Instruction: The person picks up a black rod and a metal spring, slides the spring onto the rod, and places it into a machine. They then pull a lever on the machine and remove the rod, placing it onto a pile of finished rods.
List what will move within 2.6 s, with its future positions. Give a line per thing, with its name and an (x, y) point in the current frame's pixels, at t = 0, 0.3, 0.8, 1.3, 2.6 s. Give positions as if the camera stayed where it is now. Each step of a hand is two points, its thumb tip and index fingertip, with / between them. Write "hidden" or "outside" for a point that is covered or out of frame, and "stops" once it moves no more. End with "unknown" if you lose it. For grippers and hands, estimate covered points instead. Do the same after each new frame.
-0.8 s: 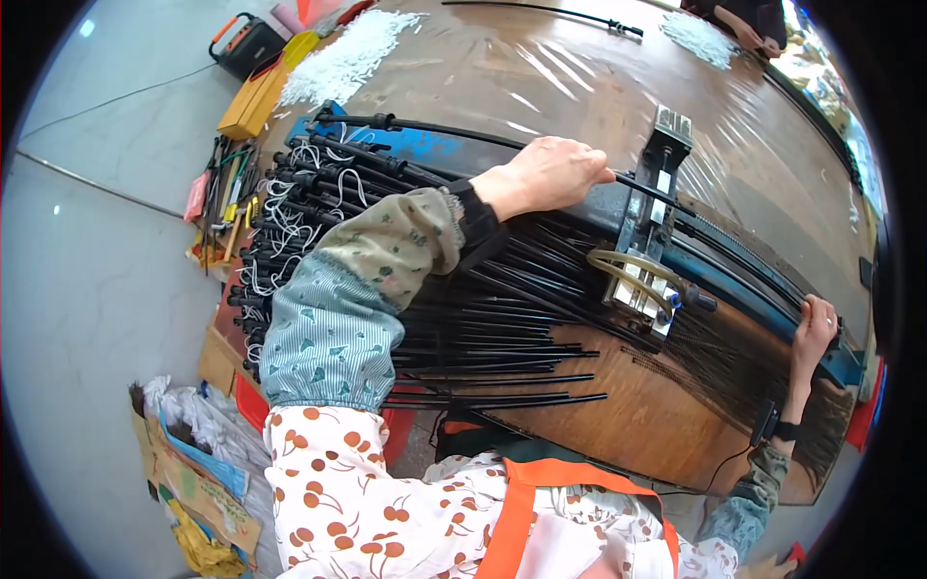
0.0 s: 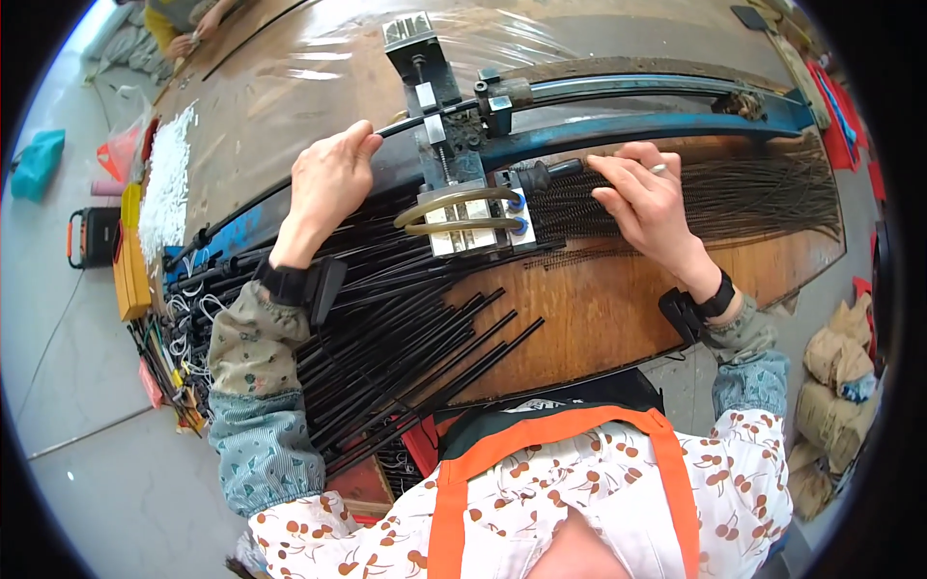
black rod with fittings: (301, 177) (314, 173) (281, 134) stops
black rod with fittings: hidden hidden (406, 303) (398, 310) (537, 132)
long thin metal spring: hidden hidden (660, 253) (667, 245) (677, 159)
left hand: (378, 135)/(362, 146) (376, 133)/(363, 142) (389, 230)/(384, 231) (483, 298)/(493, 271) (548, 137)/(580, 115)
right hand: (598, 186)/(595, 159) (578, 177)/(571, 161) (575, 278)/(562, 268) (583, 242)/(572, 228) (688, 175)/(699, 142)

